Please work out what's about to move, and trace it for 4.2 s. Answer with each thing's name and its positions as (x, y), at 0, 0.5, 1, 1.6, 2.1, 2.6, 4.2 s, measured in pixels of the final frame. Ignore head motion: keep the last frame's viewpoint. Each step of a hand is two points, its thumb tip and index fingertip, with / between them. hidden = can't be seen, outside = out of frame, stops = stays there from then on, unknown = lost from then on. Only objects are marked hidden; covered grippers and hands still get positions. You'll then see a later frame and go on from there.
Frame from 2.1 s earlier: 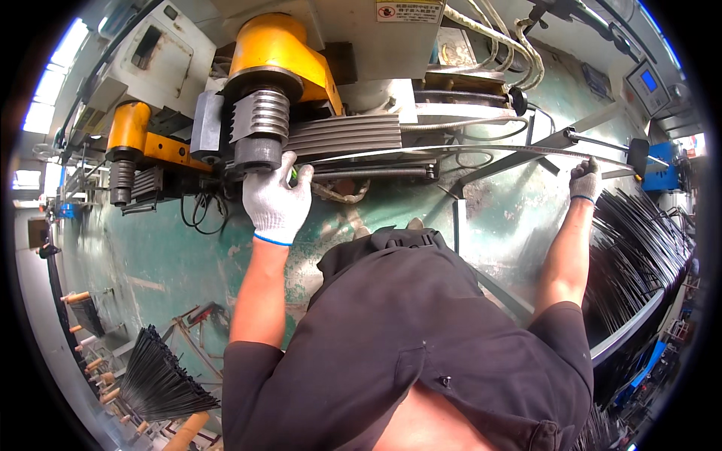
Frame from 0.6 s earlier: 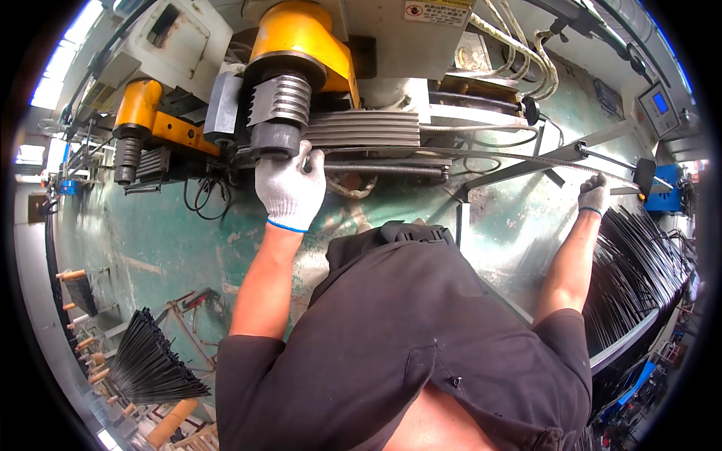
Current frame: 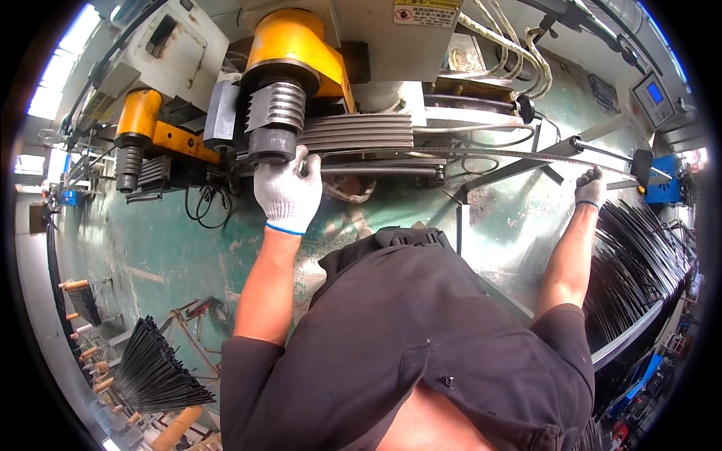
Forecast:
green and black tape measure: (303, 168) (303, 167) (302, 168) (336, 183) (357, 135) hidden hidden
left hand: (313, 157)/(303, 152) (312, 157)/(302, 152) (313, 159)/(303, 153) (345, 174)/(337, 160) (367, 134)/(358, 113) (332, 130)/(329, 107) (633, 173)/(624, 150)
right hand: (596, 163)/(595, 171) (594, 164)/(593, 169) (593, 160)/(593, 165) (539, 152)/(533, 155) (488, 202)/(476, 207) (524, 185)/(512, 189) (619, 153)/(616, 148)

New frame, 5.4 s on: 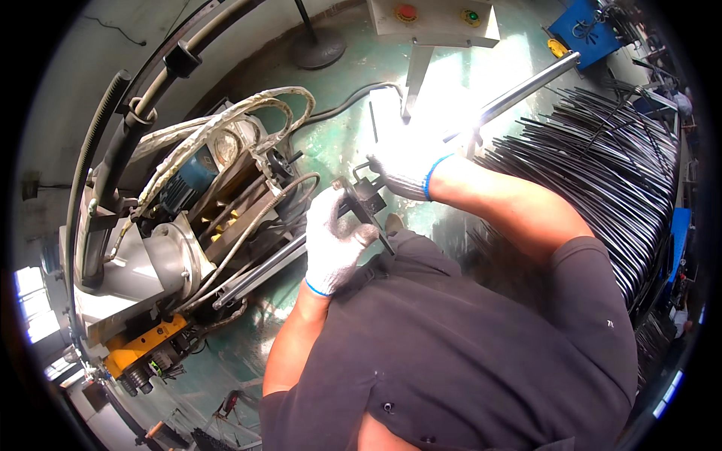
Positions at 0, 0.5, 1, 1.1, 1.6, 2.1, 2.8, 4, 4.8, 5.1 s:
green and black tape measure: hidden (155, 368) (155, 368) (155, 368) (155, 368) (156, 369) (84, 366) hidden hidden hidden
small hex key: (360, 169) (387, 87) (72, 266) (57, 289) hidden hidden hidden hidden hidden hidden
black metal stop plate: (361, 205) (360, 223) stops
left hand: (380, 231)/(344, 191) (319, 251)/(297, 231) (256, 324)/(249, 316) (244, 334)/(239, 330) (267, 366)/(267, 364) (233, 402)/(234, 400) (210, 412)/(211, 411) (189, 418)/(189, 416) (215, 446)/(215, 444) (210, 447)/(210, 445)
right hand: (384, 165)/(387, 163) (396, 94)/(398, 97) (66, 282)/(62, 279) (57, 282)/(55, 277) (66, 263)/(65, 258) (159, 370)/(144, 367) (92, 371)/(82, 363) (112, 409)/(110, 407) (200, 434)/(197, 430) (199, 442)/(198, 438)

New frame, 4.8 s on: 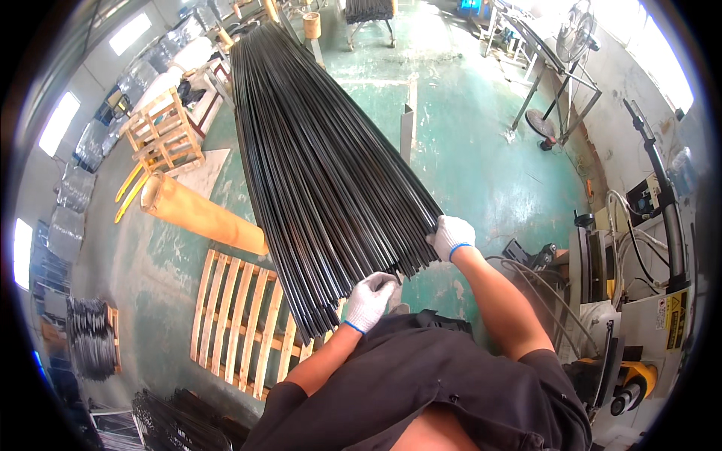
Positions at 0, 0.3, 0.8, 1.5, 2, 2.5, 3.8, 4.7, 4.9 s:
pair of long black metal tubes: hidden (368, 151) (397, 208) (443, 294) (522, 350) (552, 382) (572, 363) (568, 374) (567, 364)
left hand: (393, 284)/(396, 283) (394, 248)/(399, 249) (396, 194)/(403, 198) (434, 150)/(439, 156) (572, 231)/(574, 232) (606, 323)/(607, 323) (612, 241)/(611, 251) (614, 258)/(611, 267) (614, 259)/(610, 267)
right hand: (431, 236)/(441, 233) (431, 246)/(440, 251) (499, 412)/(500, 408) outside outside outside (585, 439)/(578, 437) (592, 418)/(579, 416) (586, 426)/(578, 421)

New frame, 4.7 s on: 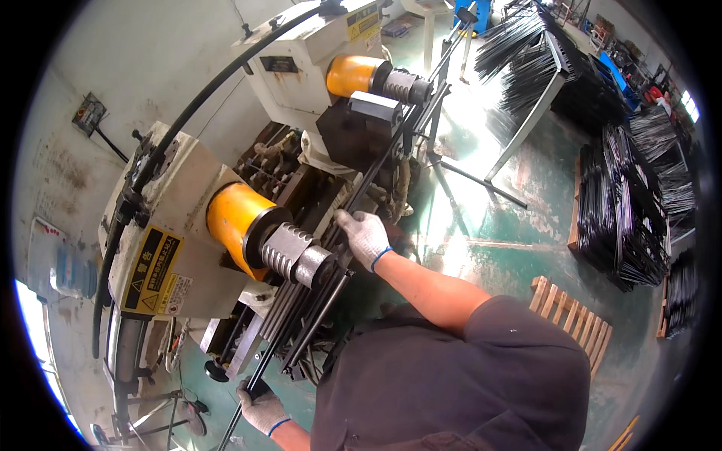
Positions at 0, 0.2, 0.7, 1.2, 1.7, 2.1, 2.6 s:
pair of long black metal tubes: (320, 257) (317, 271) (320, 283) (323, 287) (307, 275) (291, 269) (322, 254)
left hand: (234, 389)/(241, 381) (235, 389)/(241, 380) (277, 386)/(286, 379) (330, 401)/(334, 397) (341, 390)/(342, 386) (364, 406)/(363, 402) (353, 392)/(352, 389)
right hand: (336, 212)/(347, 222) (346, 202)/(351, 215) (360, 179)/(361, 189) (375, 181)/(383, 188) (325, 219)/(338, 213) (336, 189)/(342, 182) (424, 266)/(429, 260)

